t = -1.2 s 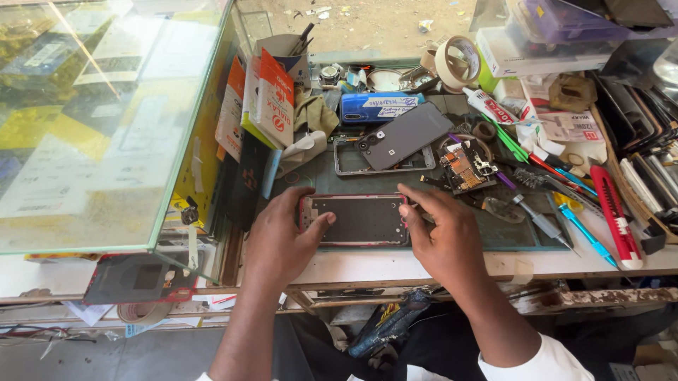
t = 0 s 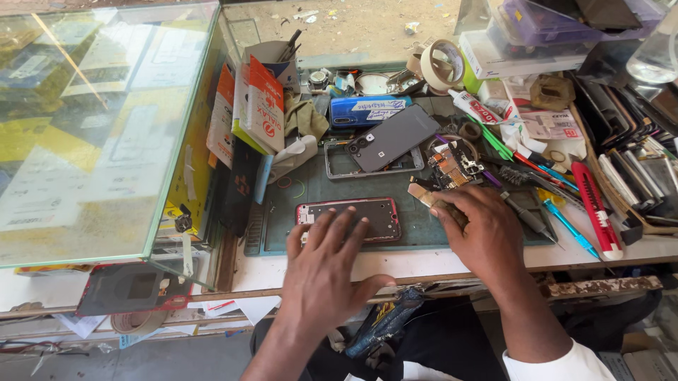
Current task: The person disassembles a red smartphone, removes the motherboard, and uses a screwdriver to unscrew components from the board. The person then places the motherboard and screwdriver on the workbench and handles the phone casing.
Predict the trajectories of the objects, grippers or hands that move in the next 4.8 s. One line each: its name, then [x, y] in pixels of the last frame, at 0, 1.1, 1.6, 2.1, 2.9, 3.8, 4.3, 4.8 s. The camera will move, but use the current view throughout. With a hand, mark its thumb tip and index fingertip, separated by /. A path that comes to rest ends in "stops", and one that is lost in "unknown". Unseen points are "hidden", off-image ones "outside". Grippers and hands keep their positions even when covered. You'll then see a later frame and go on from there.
left hand: [392, 277]/[358, 217] [401, 289]/[360, 209] [399, 292]/[356, 214] [412, 298]/[360, 217] [417, 307]/[366, 218] [426, 320]/[369, 221] [390, 325]/[353, 253] outside
right hand: [435, 211]/[439, 195] [439, 203]/[444, 192] [527, 195]/[535, 179] [469, 228]/[471, 217] [436, 251]/[443, 245] [441, 251]/[449, 246] [438, 246]/[443, 239] [328, 338]/[327, 330]

